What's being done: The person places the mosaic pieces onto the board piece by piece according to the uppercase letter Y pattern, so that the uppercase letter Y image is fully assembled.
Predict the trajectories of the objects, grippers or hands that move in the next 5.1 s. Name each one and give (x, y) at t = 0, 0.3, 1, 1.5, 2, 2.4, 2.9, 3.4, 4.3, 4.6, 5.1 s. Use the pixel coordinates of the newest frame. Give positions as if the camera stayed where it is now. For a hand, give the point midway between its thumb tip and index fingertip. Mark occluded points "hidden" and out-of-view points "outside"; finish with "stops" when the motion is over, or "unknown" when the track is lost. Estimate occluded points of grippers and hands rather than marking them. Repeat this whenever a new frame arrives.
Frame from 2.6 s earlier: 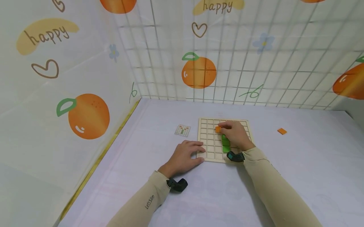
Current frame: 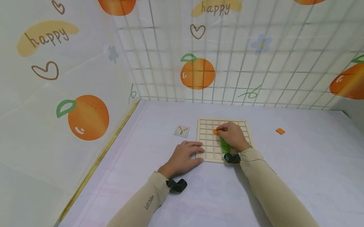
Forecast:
orange square mosaic tile: (280, 131) (280, 131) (280, 131) (280, 131) (280, 131) (280, 131) (279, 130) (278, 132) (276, 129) (265, 126) (248, 122)
right hand: (216, 131) (216, 129) (241, 124) (264, 127) (281, 129) (286, 129) (280, 131) (280, 132) (275, 128) (264, 124) (248, 121)

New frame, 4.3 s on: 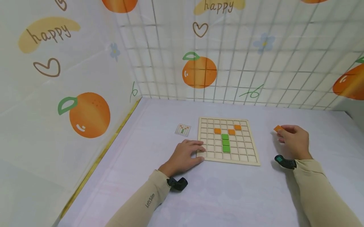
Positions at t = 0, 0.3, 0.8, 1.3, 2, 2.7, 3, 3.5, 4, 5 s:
orange square mosaic tile: (278, 129) (267, 126) (250, 122) (238, 121) (224, 121) (216, 121) (215, 121) (213, 124) (214, 125) (211, 126)
right hand: (277, 128) (266, 124) (250, 121) (237, 120) (223, 120) (215, 120) (214, 121) (213, 122) stops

